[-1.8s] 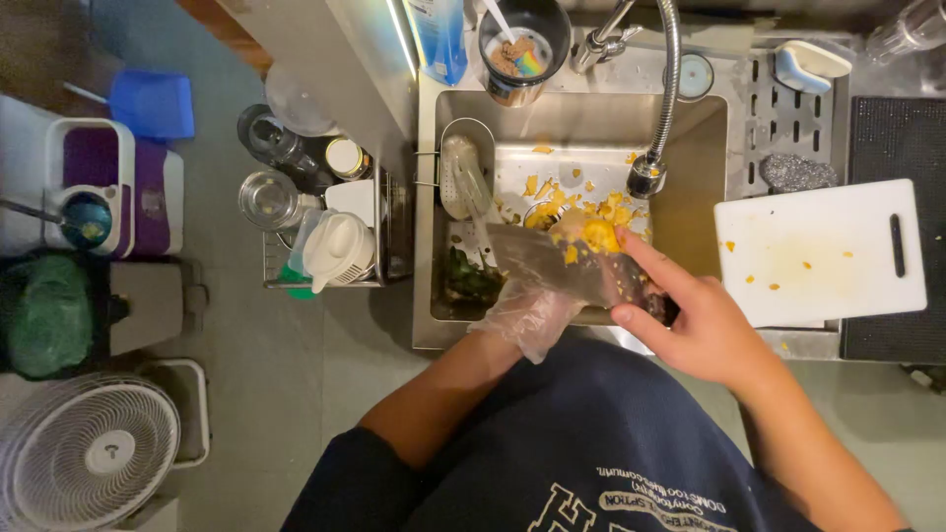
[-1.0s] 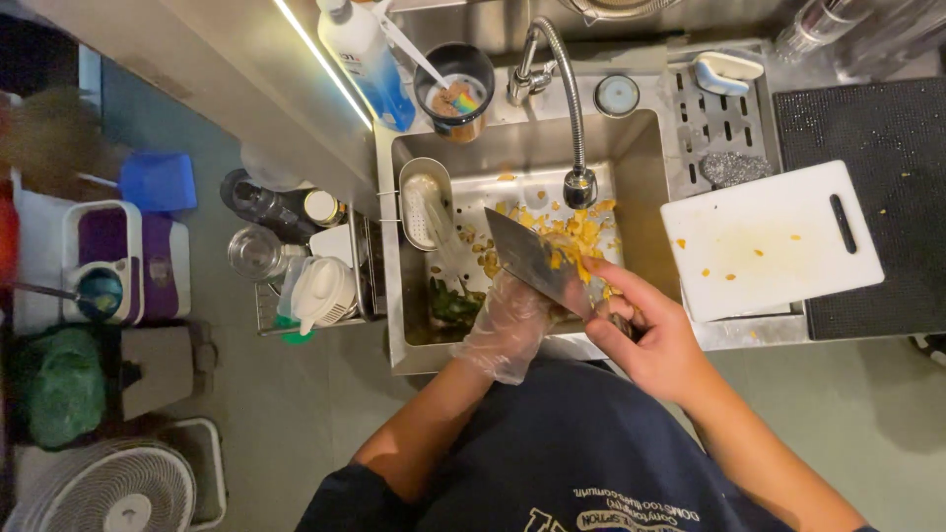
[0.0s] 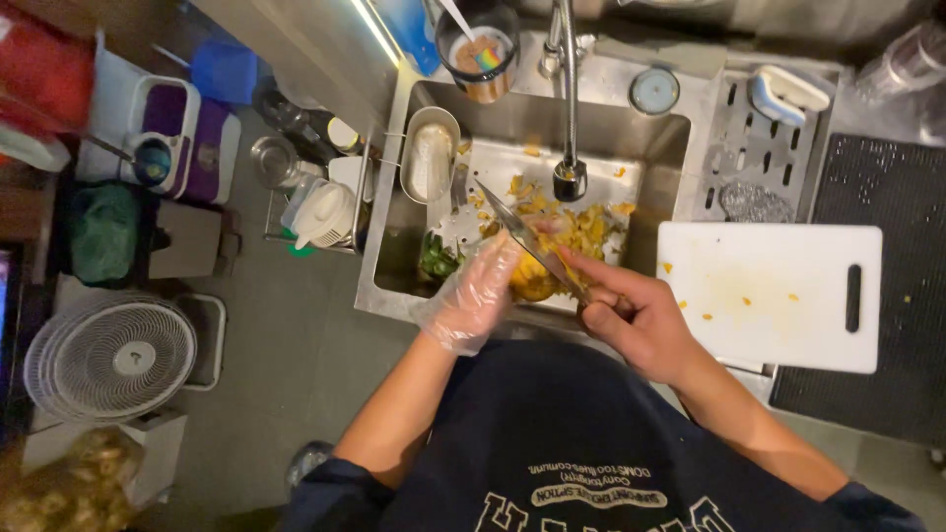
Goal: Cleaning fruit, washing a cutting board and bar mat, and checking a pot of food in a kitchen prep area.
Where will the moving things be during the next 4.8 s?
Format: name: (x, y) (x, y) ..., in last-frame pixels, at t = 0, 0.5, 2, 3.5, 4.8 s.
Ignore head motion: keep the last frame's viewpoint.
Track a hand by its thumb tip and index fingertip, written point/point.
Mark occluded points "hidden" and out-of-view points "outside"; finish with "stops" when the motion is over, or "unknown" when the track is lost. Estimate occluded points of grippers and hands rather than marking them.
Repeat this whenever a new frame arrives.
steel cleaver: (535, 248) (502, 282) (553, 224) (524, 272) (532, 290)
yellow mango: (535, 275) (534, 240) (546, 277) (539, 241) (549, 261)
left hand: (515, 247)/(546, 229) (511, 235)/(549, 216) (522, 267)/(525, 245) (539, 286)/(542, 251) (553, 301)/(566, 282)
right hand: (584, 314)/(569, 254) (556, 323)/(561, 246) (589, 296)/(596, 220) (577, 322)/(588, 243) (593, 334)/(591, 263)

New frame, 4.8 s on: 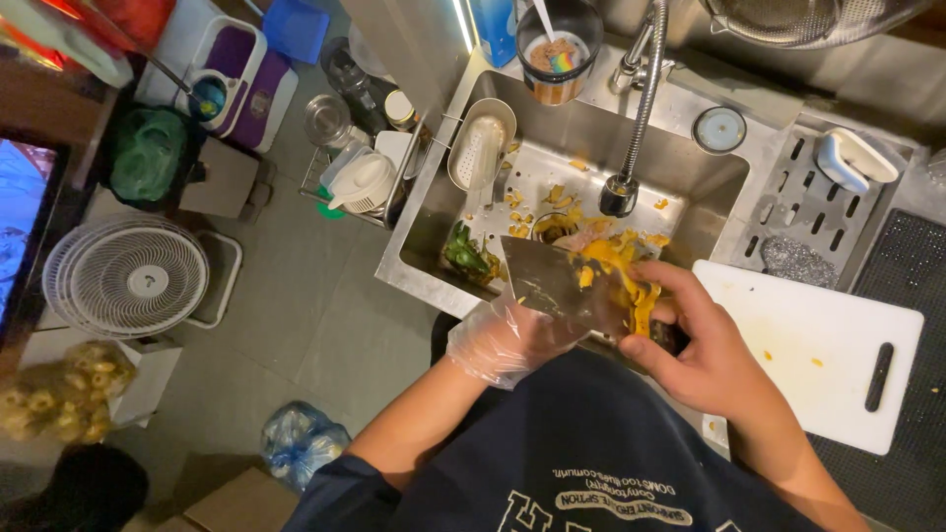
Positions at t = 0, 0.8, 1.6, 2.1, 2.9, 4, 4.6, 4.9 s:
steel cleaver: (571, 287) (662, 224) (568, 290) (660, 237) (531, 306) (567, 255) (575, 269) (609, 249)
yellow mango: (597, 260) (594, 254) (595, 258) (582, 253) (555, 255) (592, 255) (596, 264) (588, 268)
left hand: (590, 302)/(610, 284) (585, 274)/(596, 216) (576, 318)/(584, 293) (573, 277)/(577, 212) (521, 228)/(554, 224) (579, 283)/(584, 265) (578, 284)/(585, 272) (560, 256)/(590, 250)
right hand: (624, 343)/(637, 272) (686, 273)/(673, 239) (627, 338)/(625, 262) (667, 292)/(666, 238) (584, 353)/(593, 266) (590, 316)/(610, 242) (611, 323)/(613, 259) (639, 311)/(623, 251)

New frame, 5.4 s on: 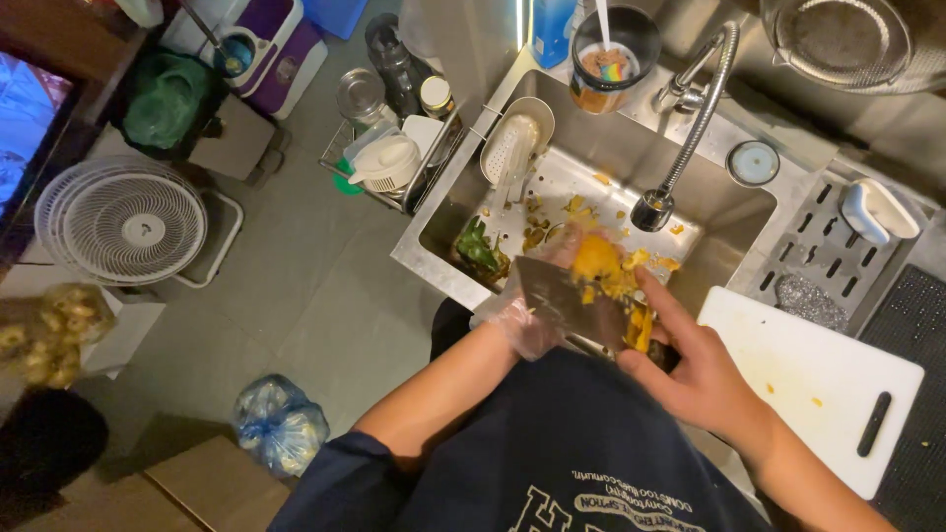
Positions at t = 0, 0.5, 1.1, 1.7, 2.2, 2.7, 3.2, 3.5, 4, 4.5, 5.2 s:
steel cleaver: (576, 307) (562, 295) (558, 304) (558, 308) (584, 262) (614, 231) (577, 230) (507, 218) (437, 190) (504, 151) (414, 189)
yellow mango: (594, 260) (597, 265) (589, 263) (591, 273) (617, 253) (617, 260) (597, 234) (540, 207) (489, 182) (487, 206) (472, 166)
left hand: (571, 227)/(609, 238) (576, 232)/(612, 237) (568, 236)/(601, 234) (578, 254)/(598, 243) (604, 272)/(609, 247) (604, 264)/(620, 244) (590, 266)/(609, 246) (552, 252)/(565, 216) (476, 190)/(501, 169) (473, 168)/(504, 188) (459, 158)/(499, 155)
right hand: (625, 355)/(649, 270) (599, 357)/(629, 280) (602, 359)/(622, 276) (600, 360)/(622, 276) (627, 330)/(640, 270) (652, 298)/(642, 250) (608, 271)/(620, 223) (534, 272)/(544, 207) (452, 248)/(496, 174) (497, 221)/(539, 172) (435, 248)/(477, 175)

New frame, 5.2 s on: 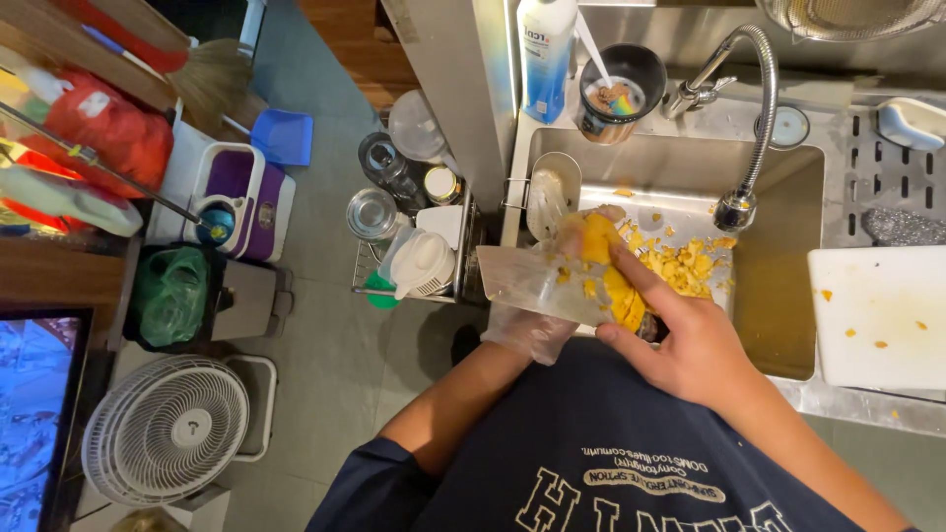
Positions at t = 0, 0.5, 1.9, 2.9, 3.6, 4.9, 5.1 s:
steel cleaver: (553, 287) (571, 256) (557, 271) (587, 248) (603, 255) (582, 224) (668, 209)
yellow mango: (594, 241) (609, 245) (590, 239) (609, 267) (624, 232) (609, 220) (618, 242)
left hand: (589, 240)/(610, 220) (593, 282)/(604, 262) (583, 233)/(602, 218) (619, 277)/(635, 238) (608, 256)/(638, 229) (596, 241)/(604, 221) (626, 260)/(627, 215)
right hand: (603, 335)/(617, 249) (621, 316)/(639, 238) (600, 320)/(618, 240) (630, 305)/(637, 247) (645, 313)/(667, 232) (626, 286)/(646, 226) (693, 281)/(710, 221)

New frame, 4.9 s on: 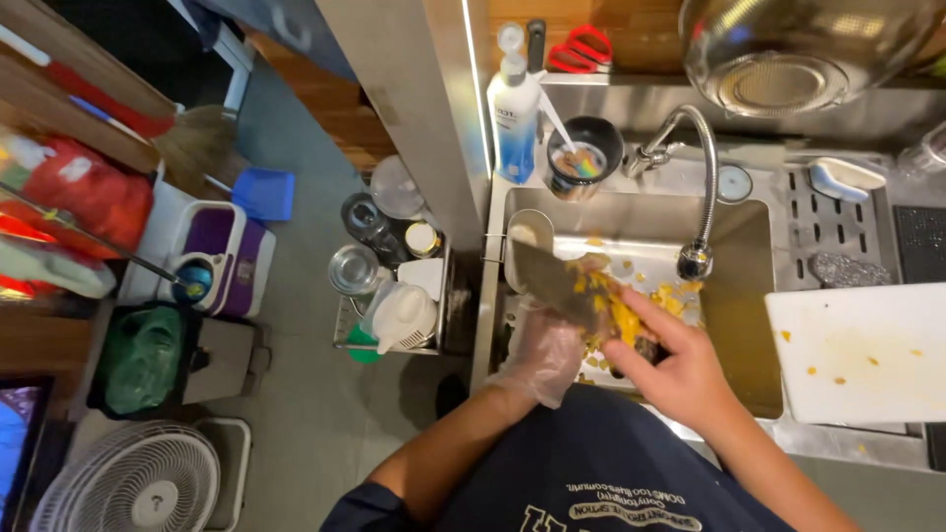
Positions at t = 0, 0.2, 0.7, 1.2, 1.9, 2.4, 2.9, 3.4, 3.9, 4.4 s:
steel cleaver: (566, 291) (645, 274) (648, 307) (595, 355) (588, 355) (585, 356) (586, 375) (590, 359) (680, 300) (602, 335)
yellow mango: (591, 285) (601, 308) (615, 315) (626, 317) (621, 318) (615, 324) (617, 333) (630, 327) (600, 320) (617, 313)
left hand: (581, 306)/(587, 286) (610, 325)/(607, 283) (617, 350)/(634, 310) (634, 366)/(629, 287) (628, 376)/(626, 297) (623, 383)/(619, 309) (591, 324)/(629, 312) (613, 361)/(622, 308) (617, 348)/(616, 287) (627, 356)/(623, 310)
right hand: (612, 350)/(626, 292) (675, 342)/(684, 285) (682, 366)/(686, 306) (648, 406)/(655, 315) (645, 414)/(648, 333) (636, 406)/(648, 334) (648, 415)/(657, 330) (652, 406)/(660, 332) (700, 356)/(703, 299) (657, 379)/(669, 298)

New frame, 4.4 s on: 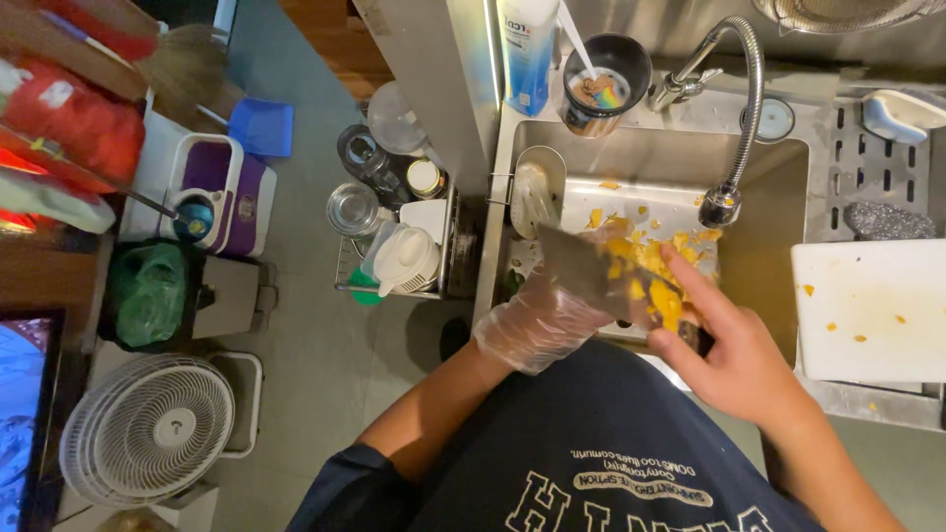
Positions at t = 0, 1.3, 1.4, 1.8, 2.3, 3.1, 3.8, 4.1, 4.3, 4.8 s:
steel cleaver: (602, 281) (688, 250) (697, 217) (706, 207) (540, 295) (532, 274) (556, 251) (673, 240) (642, 201) (556, 269)
yellow mango: (621, 257) (583, 253) (583, 255) (564, 240) (581, 242) (585, 239) (587, 237) (590, 258) (579, 240) (587, 246)
left hand: (627, 304)/(627, 254) (613, 283)/(597, 218) (602, 289)/(602, 225) (532, 221)/(580, 208) (548, 224)/(588, 214) (614, 309)/(620, 253) (586, 273)/(588, 244) (582, 241)/(594, 221) (548, 213)/(593, 211) (573, 267)/(604, 224)
right hand: (658, 329)/(682, 242) (691, 300)/(697, 245) (711, 292)/(694, 254) (724, 283)/(703, 238) (599, 345)/(615, 257) (578, 331)/(611, 249) (599, 321)/(622, 253) (664, 282)/(678, 224) (667, 277)/(679, 217) (613, 316)/(626, 240)

